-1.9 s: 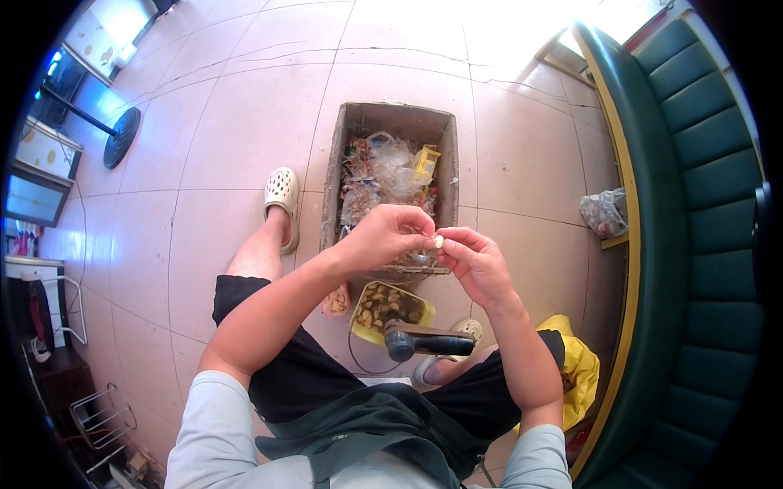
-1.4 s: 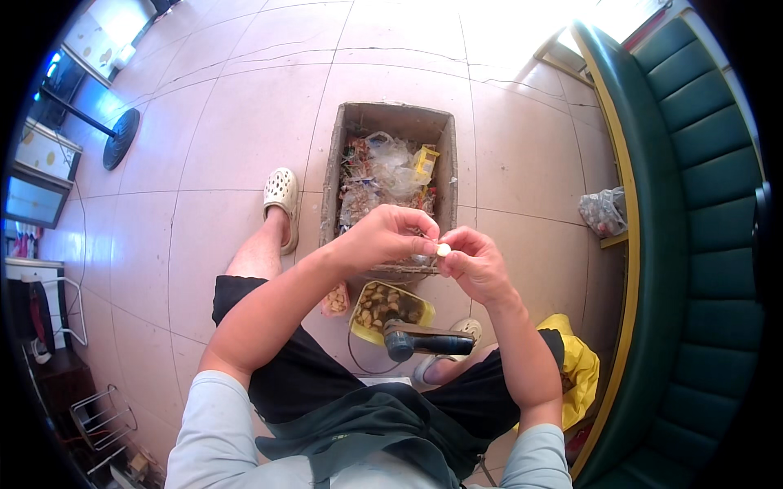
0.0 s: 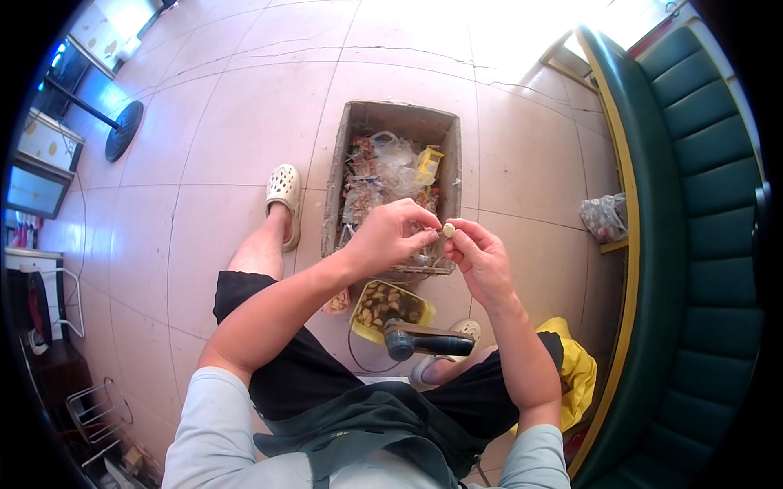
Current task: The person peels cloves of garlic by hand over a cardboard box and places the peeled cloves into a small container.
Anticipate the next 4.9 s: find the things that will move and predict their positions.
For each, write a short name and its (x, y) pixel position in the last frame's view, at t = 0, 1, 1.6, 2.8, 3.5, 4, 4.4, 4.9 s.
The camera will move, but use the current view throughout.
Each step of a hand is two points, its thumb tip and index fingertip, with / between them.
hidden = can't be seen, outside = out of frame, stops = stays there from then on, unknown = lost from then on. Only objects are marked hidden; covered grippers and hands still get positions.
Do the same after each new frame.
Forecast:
pale garlic clove: (448, 230) (433, 241) hidden hidden hidden hidden hidden hidden
yellowish garlic clove: hidden hidden hidden (406, 212) (433, 224) (434, 228) (432, 235) (452, 219)
left hand: (434, 236)/(437, 229) (405, 212)/(406, 205) (404, 218)/(402, 209) (408, 223)/(422, 204) (419, 232)/(420, 220) (424, 234)/(415, 224) (421, 240)/(417, 234) (411, 219)/(412, 212)
right hand: (459, 233)/(448, 223) (437, 245)/(435, 227) (355, 300)/(356, 285) (423, 239)/(425, 214) (434, 230)/(430, 214) (436, 234)/(428, 221) (433, 242)/(426, 230) (459, 220)/(446, 206)

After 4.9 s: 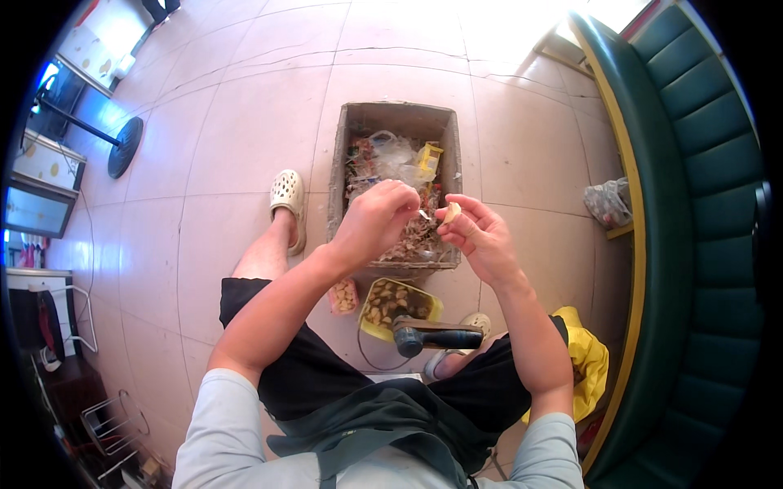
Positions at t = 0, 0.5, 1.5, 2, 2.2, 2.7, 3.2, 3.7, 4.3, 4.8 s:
yellowish garlic clove: (451, 213) (435, 227) (437, 217) (431, 227) (430, 225) (441, 211) (439, 215) (433, 217) (434, 218) (414, 237)
left hand: (412, 215)/(411, 208) (425, 229)/(426, 225) (419, 219)/(426, 209) (423, 224)/(421, 219) (422, 221)/(418, 219) (413, 206)/(423, 203) (433, 222)/(431, 214) (428, 220)/(424, 217) (408, 199)/(403, 197) (401, 213)/(410, 185)
right hand: (459, 213)/(445, 200) (445, 225)/(429, 224) (447, 219)/(438, 207) (431, 231)/(429, 217) (430, 231)/(430, 218) (446, 218)/(444, 202) (446, 220)/(438, 205) (440, 223)/(432, 207) (447, 220)/(436, 211) (425, 247)/(418, 239)

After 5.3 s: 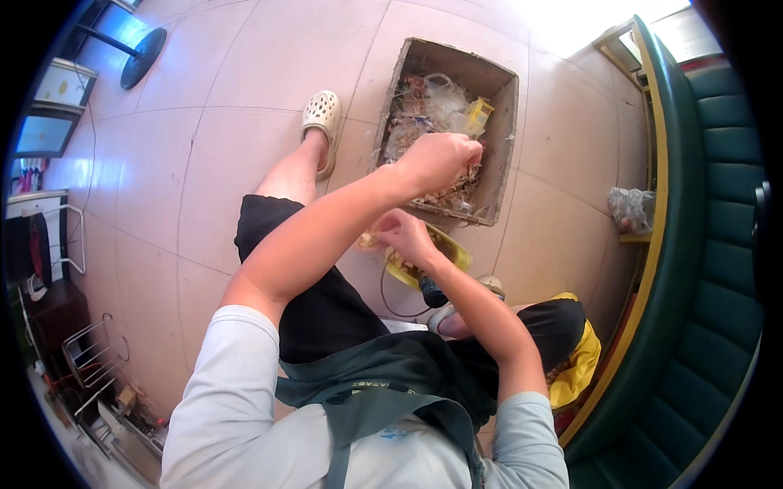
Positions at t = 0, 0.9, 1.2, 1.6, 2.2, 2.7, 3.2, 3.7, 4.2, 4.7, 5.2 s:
white-skinned garlic clove: hidden hidden hidden hidden hidden hidden (440, 245) (444, 244) (486, 219) (507, 183) (507, 179)
tan garlic clove: hidden hidden hidden hidden hidden hidden hidden hidden (498, 230) (521, 198) (521, 197)
left hand: (463, 166)/(470, 161) (473, 149)/(476, 144) (476, 167)/(476, 162) (474, 170)/(475, 166) (470, 192)/(467, 184) (461, 203)/(452, 193) (442, 216)/(442, 210) (429, 244)/(429, 237) (475, 222)/(480, 208) (494, 185)/(504, 171) (493, 185)/(498, 173)
right hand: (380, 233)/(383, 227) (437, 231)/(429, 219) (422, 252)/(419, 242) (412, 249)/(414, 243) (435, 254)/(435, 244) (430, 248)/(426, 242) (443, 249)/(437, 240) (451, 247)/(443, 243) (484, 231)/(487, 211) (504, 198)/(510, 179) (504, 192)/(505, 172)

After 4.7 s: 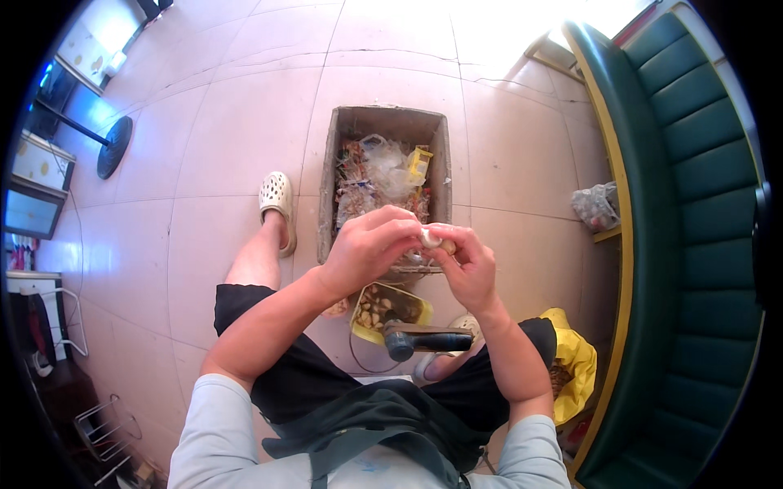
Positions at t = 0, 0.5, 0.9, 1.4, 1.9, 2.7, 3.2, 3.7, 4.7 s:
right hand: (431, 250)/(432, 231) (430, 245)/(427, 226) (432, 238)/(431, 216) (432, 237)/(427, 216) (434, 236)/(431, 215) (430, 237)/(425, 218) (424, 247)/(417, 226) stops

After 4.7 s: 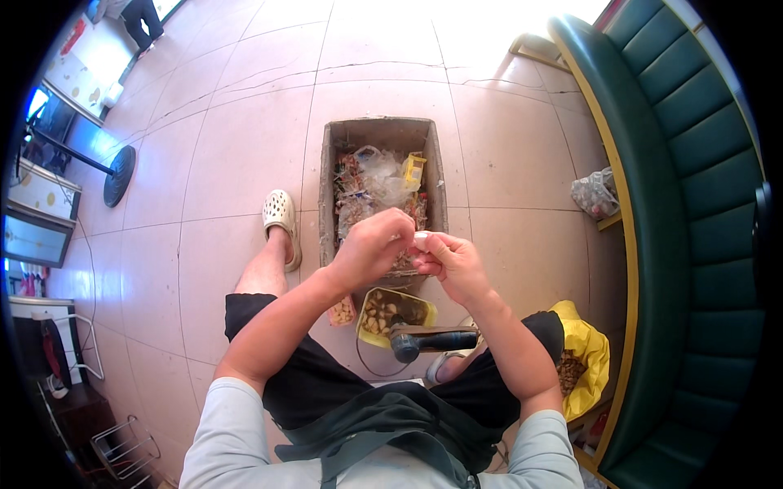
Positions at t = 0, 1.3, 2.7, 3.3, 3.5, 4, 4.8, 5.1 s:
white-skinned garlic clove: (422, 237) (471, 454) (427, 231) (420, 238) (432, 223) (423, 229) (425, 221) (441, 209)
left hand: (405, 242)/(403, 238) (407, 230)/(411, 227) (412, 237)/(417, 224) (404, 226)/(404, 224) (402, 220)/(403, 212) (408, 233)/(411, 225) (405, 244)/(405, 235) (405, 237)/(403, 229)
right hand: (427, 237)/(413, 233) (462, 450)/(459, 440) (430, 244)/(429, 221) (426, 246)/(424, 224) (433, 233)/(428, 213) (421, 239)/(417, 224) (428, 223)/(418, 220) (442, 211)/(432, 206)

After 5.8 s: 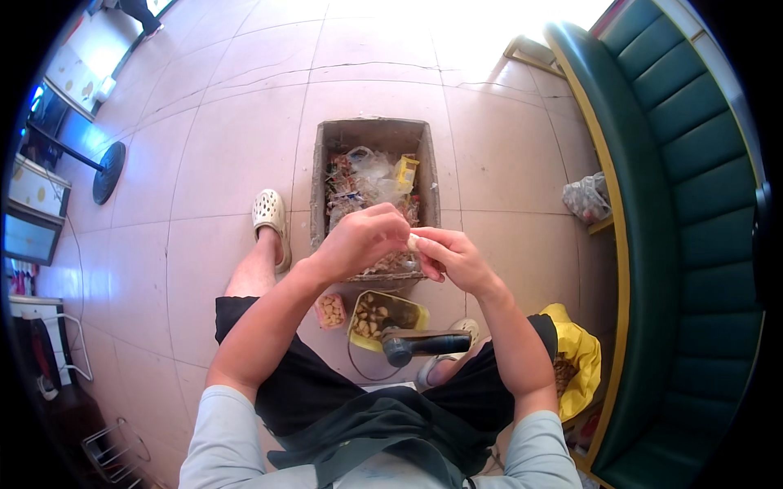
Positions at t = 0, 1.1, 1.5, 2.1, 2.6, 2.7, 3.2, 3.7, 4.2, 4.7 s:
white-skinned garlic clove: (414, 242) (416, 240) (415, 240) (425, 226) (417, 232) (418, 232) (416, 237) (427, 224) (418, 232) (440, 215)
right hand: (419, 240)/(401, 237) (427, 233)/(414, 237) (425, 233)/(409, 237) (437, 225)/(424, 225) (422, 237)/(414, 236) (422, 236)/(414, 236) (418, 240)/(414, 238) (438, 223)/(430, 224) (423, 232)/(416, 238) (449, 216)/(435, 219)

